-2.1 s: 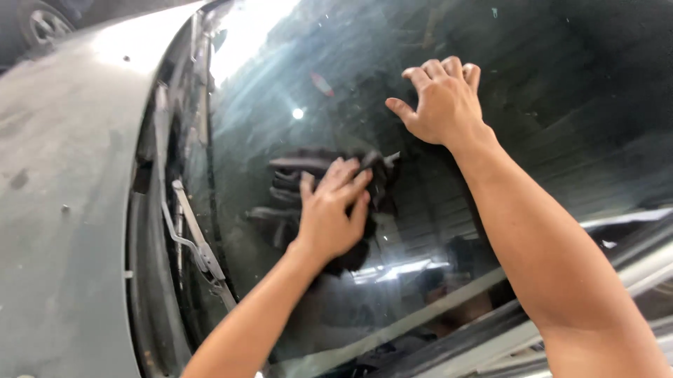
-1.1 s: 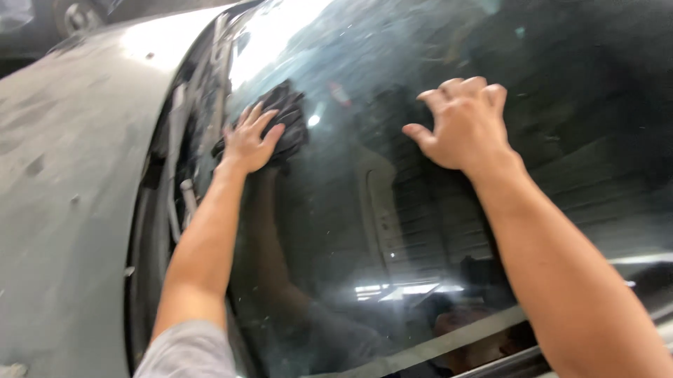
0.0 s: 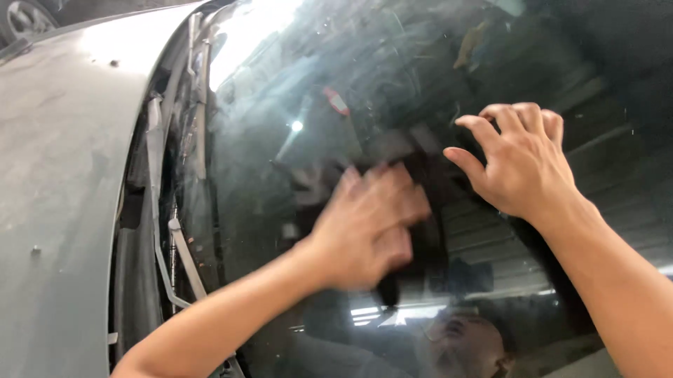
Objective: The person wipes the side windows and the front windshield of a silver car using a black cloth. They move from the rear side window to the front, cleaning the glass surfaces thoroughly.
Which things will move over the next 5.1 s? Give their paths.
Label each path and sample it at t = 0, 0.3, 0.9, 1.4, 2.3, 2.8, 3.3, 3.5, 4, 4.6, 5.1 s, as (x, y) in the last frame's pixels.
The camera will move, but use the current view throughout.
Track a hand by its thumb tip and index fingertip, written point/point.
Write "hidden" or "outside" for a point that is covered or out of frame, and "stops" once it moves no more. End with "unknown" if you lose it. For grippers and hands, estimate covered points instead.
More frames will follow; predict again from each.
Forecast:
black cloth: (363, 210) (241, 120) (266, 166) (360, 82) (368, 54) (368, 92) (334, 66) (346, 76) (345, 90) (363, 78) (377, 150)
left hand: (395, 228)/(408, 189) (266, 106)/(264, 97) (298, 186)/(299, 155) (385, 108)/(393, 97) (394, 51)/(398, 43) (395, 65)/(402, 53) (379, 47)/(376, 47) (381, 57)/(383, 51) (366, 54)/(366, 46) (378, 30)/(375, 34) (411, 165)/(414, 170)
right hand: (448, 157)/(460, 125) (454, 158)/(467, 128) (449, 164)/(466, 131) (452, 155)/(463, 122) (491, 123)/(514, 91) (480, 124)/(510, 93) (482, 119)/(508, 97) (475, 118)/(508, 88) (475, 120)/(510, 88) (479, 118)/(512, 96) (465, 134)/(497, 105)

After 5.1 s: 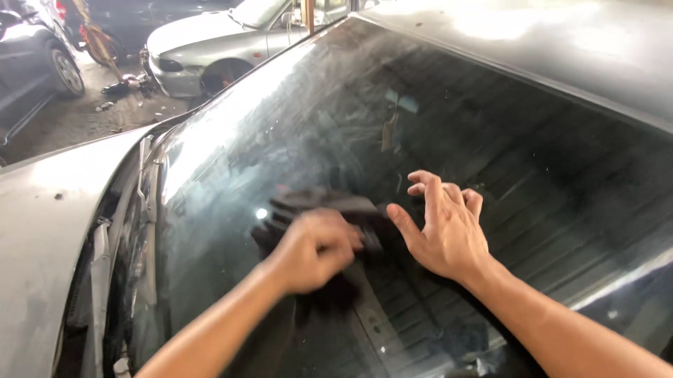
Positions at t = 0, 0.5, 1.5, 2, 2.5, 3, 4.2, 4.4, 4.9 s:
black cloth: (319, 236) (258, 170) (179, 282) outside outside outside (406, 361) (382, 355) (371, 360)
left hand: (352, 245)/(356, 248) (287, 136)/(279, 130) (214, 252)/(206, 233) outside outside outside outside outside outside
right hand: (391, 208)/(411, 178) (423, 186)/(437, 167) unknown

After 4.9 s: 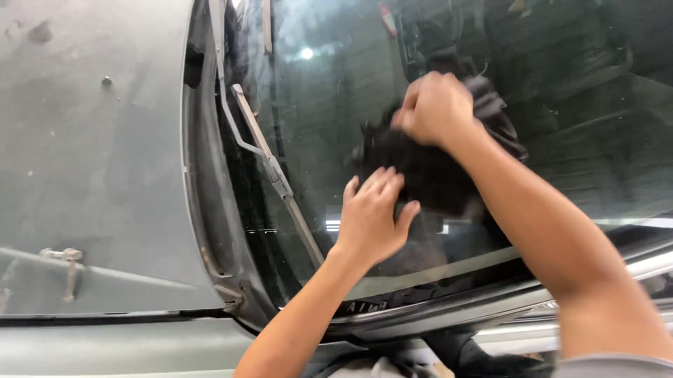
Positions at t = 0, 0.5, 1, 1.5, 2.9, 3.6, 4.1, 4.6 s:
black cloth: (440, 152) (435, 206) (459, 123) (406, 154) (357, 175) (362, 219) (358, 222) (400, 248)
left hand: (414, 204)/(402, 179) (400, 313)/(402, 280) (273, 232)/(263, 220) (318, 238)/(287, 212) (310, 237)/(290, 216) (303, 240)/(293, 219) (294, 233)/(292, 213) (303, 252)/(297, 233)
right hand: (396, 116)/(404, 113) (374, 236)/(371, 207) (374, 159)/(382, 133) (352, 208)/(363, 208) (344, 222)/(348, 219) (341, 272)/(341, 264) (344, 280)/(348, 271) (398, 298)/(399, 288)

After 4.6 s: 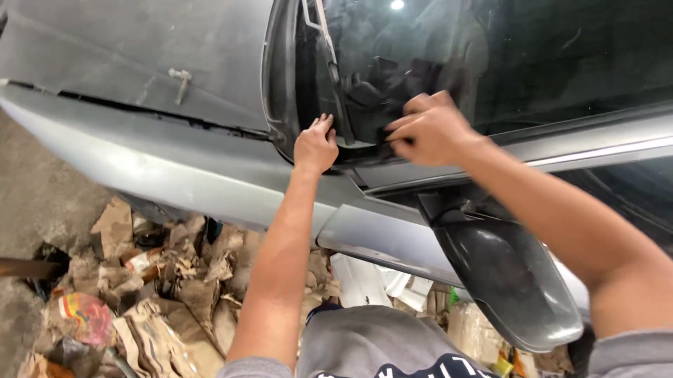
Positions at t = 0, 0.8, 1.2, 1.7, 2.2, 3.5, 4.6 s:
black cloth: (400, 100) (400, 113) (422, 110) (446, 122) (457, 142) (477, 147) (560, 149)
long windshield wiper: (324, 37) (324, 37) (324, 37) (324, 37) (324, 37) (320, 29) outside
left hand: (333, 130)/(333, 116) (335, 149)/(326, 126) (337, 152)/(329, 128) (325, 133)/(328, 96) (284, 125)/(305, 93) (314, 40)/(332, 38) outside
right hand: (390, 144)/(394, 139) (378, 129)/(378, 106) (403, 135)/(399, 113) (383, 130)/(395, 98) (400, 128)/(412, 88) (423, 71)/(461, 80) (539, 58)/(556, 58)

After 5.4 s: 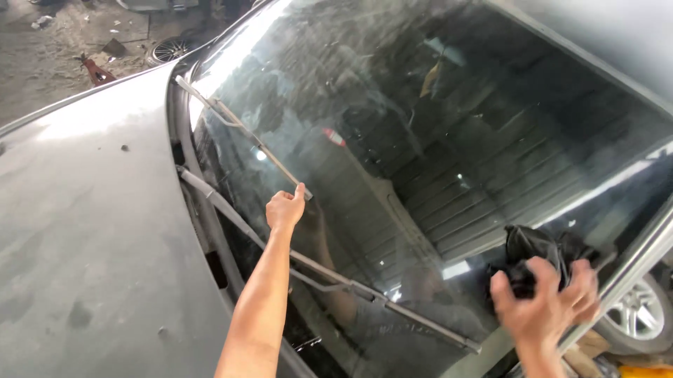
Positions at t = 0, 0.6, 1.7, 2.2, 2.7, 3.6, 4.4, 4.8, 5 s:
long windshield wiper: (321, 275) (324, 275) hidden hidden (309, 251) (309, 253) (320, 260) (326, 263) (330, 263)
short windshield wiper: (244, 134) (243, 131) (248, 134) (256, 127) stops
left hand: (300, 184)/(296, 206) (300, 180)/(295, 191) (266, 137)/(253, 144) (273, 127)/(260, 134) (274, 136)/(261, 140) (299, 255)/(305, 239) (305, 257)/(304, 260) (318, 266)/(318, 263) (331, 278)/(321, 269)
right hand: (499, 273)/(533, 264) (351, 290)/(350, 278) unknown

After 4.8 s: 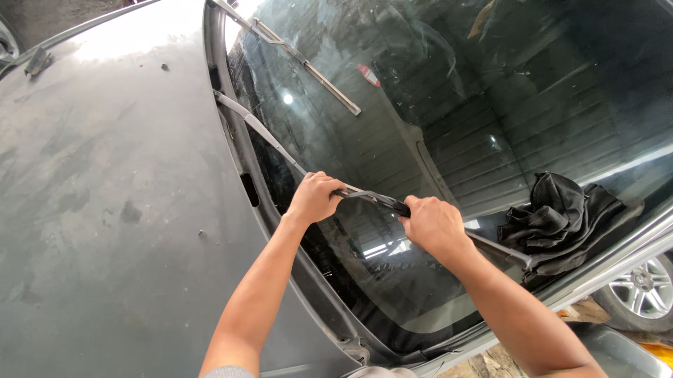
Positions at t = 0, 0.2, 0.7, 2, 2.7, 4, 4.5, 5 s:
black cloth: (560, 224) (560, 224) (560, 224) (560, 224) (563, 221) (419, 67) (340, 170) (320, 100)
long windshield wiper: (350, 193) (353, 196) (361, 187) (372, 50) (368, 46) stops
left hand: (342, 196)/(343, 192) (354, 208)/(345, 199) (374, 194)/(350, 196) (405, 27)/(386, 46) (419, 102)/(408, 83) (350, 128)/(350, 122) (331, 171)/(331, 156) (282, 131)/(275, 118)
right hand: (406, 220)/(411, 212) (407, 224)/(411, 209) (414, 213)/(417, 199) (444, 23)/(444, 9) (523, 206)/(570, 187) (386, 61)/(402, 44) (324, 187)/(316, 168) (286, 105)/(289, 88)

